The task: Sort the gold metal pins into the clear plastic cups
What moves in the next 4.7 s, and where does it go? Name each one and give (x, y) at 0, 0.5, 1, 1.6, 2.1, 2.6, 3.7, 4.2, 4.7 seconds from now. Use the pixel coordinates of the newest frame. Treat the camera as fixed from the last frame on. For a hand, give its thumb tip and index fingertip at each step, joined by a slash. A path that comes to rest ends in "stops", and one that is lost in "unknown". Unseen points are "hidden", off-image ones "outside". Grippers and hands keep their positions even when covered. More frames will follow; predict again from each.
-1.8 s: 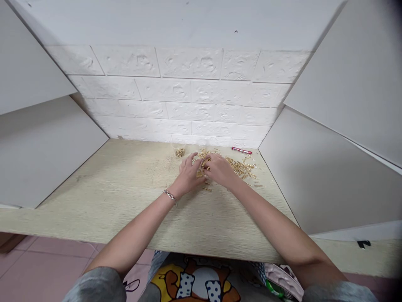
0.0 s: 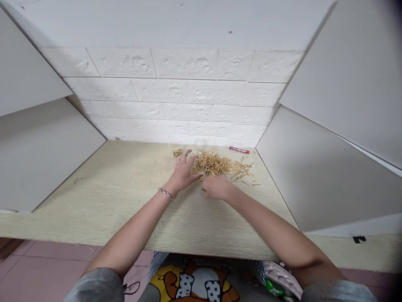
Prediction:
bunch of gold metal pins: (207, 163) (209, 164) (205, 169) (203, 169) (201, 169) (204, 164) (208, 164) stops
left hand: (201, 175)/(199, 158) (204, 178)/(204, 160) (206, 180)/(208, 164) (206, 180)/(208, 163) (202, 178)/(206, 162) (206, 178)/(204, 160) (205, 175)/(200, 156) stops
right hand: (208, 193)/(206, 190) (217, 176)/(218, 177) (209, 182)/(210, 183) (208, 179)/(209, 184) (205, 176)/(206, 182) (206, 171)/(212, 176) (219, 176)/(219, 179) (220, 164)/(217, 164) (217, 183)/(216, 180)

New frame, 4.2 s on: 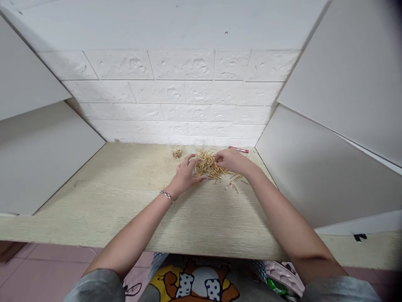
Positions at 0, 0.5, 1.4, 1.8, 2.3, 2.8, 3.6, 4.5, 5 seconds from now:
bunch of gold metal pins: (209, 164) (207, 166) (202, 166) (200, 168) (200, 171) (199, 171) (202, 166) stops
left hand: (205, 179)/(201, 161) (204, 176)/(199, 159) (204, 178)/(201, 161) (204, 180)/(202, 162) (203, 180)/(204, 162) (203, 180)/(203, 162) (198, 171)/(193, 155) (198, 172)/(194, 156) (202, 173)/(196, 157)
right hand: (219, 164)/(216, 164) (216, 183)/(216, 180) (207, 166)/(205, 171) (206, 168)/(201, 167) (205, 170)/(201, 171) (205, 171)/(201, 172) (203, 171)/(204, 169) (208, 156)/(207, 159) (204, 157)/(203, 159)

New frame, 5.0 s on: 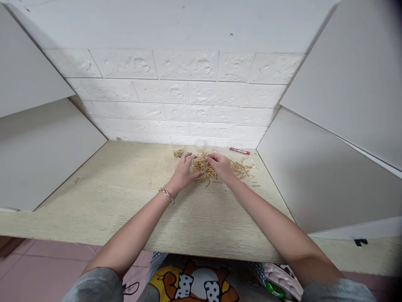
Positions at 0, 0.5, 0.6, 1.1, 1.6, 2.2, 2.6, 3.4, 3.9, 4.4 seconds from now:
left hand: (203, 174)/(198, 157) (204, 177)/(202, 160) (204, 177)/(202, 160) (204, 177)/(202, 160) (204, 177)/(202, 160) (203, 178)/(203, 161) (203, 178)/(202, 160) (205, 180)/(205, 164) (204, 180)/(205, 166) (204, 180)/(205, 167)
right hand: (205, 158)/(204, 159) (202, 166)/(199, 166) (202, 166)/(199, 167) (202, 166)/(199, 167) (201, 166)/(199, 167) (200, 168)/(200, 170) (200, 167)/(198, 168) (201, 172)/(200, 172) (200, 173)/(198, 171) (200, 175)/(199, 173)

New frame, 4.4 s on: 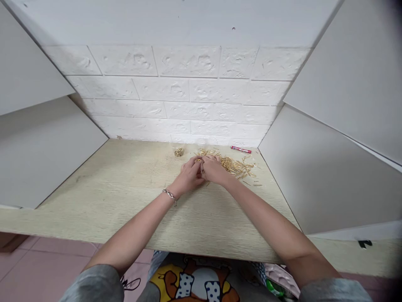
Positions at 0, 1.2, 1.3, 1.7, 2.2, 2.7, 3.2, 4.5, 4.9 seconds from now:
left hand: (204, 179)/(206, 166) (204, 178)/(206, 160) (204, 177)/(205, 159) (204, 176)/(205, 158) (202, 175)/(204, 158) (202, 177)/(204, 158) (203, 176)/(204, 158) stops
right hand: (200, 174)/(200, 171) (203, 171)/(201, 173) (206, 168)/(201, 170) (211, 172)/(201, 173) (212, 172)/(200, 174) (210, 176)/(199, 175) stops

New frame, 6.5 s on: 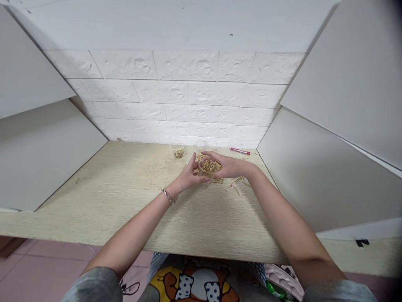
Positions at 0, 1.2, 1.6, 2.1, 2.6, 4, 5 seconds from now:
left hand: (209, 179)/(196, 149) (203, 173)/(197, 151) (203, 171)/(200, 152) (204, 171)/(202, 157) (203, 169)/(201, 157) (207, 178)/(209, 161) (209, 181)/(213, 167)
right hand: (216, 177)/(201, 153) (211, 171)/(209, 166) (208, 170)/(208, 170) (210, 168)/(211, 170) (212, 165)/(212, 167) (212, 163)/(210, 171) (206, 167)/(202, 168)

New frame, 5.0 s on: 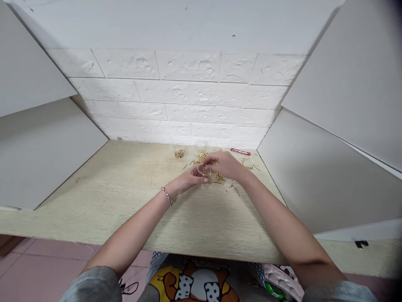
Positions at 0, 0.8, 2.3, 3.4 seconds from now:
clear plastic cup: (205, 173) (205, 174) (197, 167) (198, 168)
bunch of gold metal pins: (212, 172) (210, 163) (202, 173) (204, 174)
left hand: (210, 181)/(214, 168) (206, 176)/(211, 169) (190, 155)/(198, 159) (192, 156)/(201, 160)
right hand: (207, 167)/(202, 168) (205, 172)/(199, 161) (202, 184)/(194, 167) (206, 191)/(195, 169)

